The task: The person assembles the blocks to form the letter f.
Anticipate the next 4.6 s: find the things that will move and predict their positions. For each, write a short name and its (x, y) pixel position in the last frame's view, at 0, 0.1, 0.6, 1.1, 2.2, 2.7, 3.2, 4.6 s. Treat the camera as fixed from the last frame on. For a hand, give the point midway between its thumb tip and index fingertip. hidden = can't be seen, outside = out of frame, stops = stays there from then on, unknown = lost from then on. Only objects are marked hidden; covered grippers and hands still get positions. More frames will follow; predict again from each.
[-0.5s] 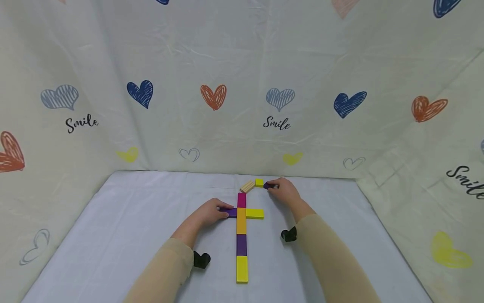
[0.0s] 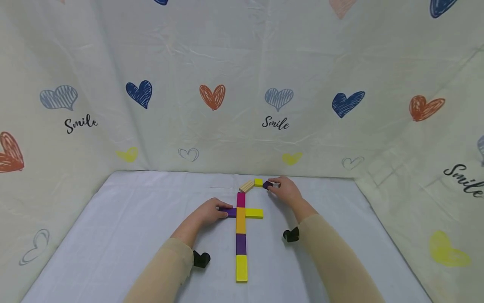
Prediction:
small green block: hidden hidden (307, 215) (307, 215) (307, 214) (300, 207) (287, 200) (273, 193)
right hand: (275, 185) (276, 184) (287, 187) (305, 204) (314, 216) (307, 208) (295, 202) (280, 195)

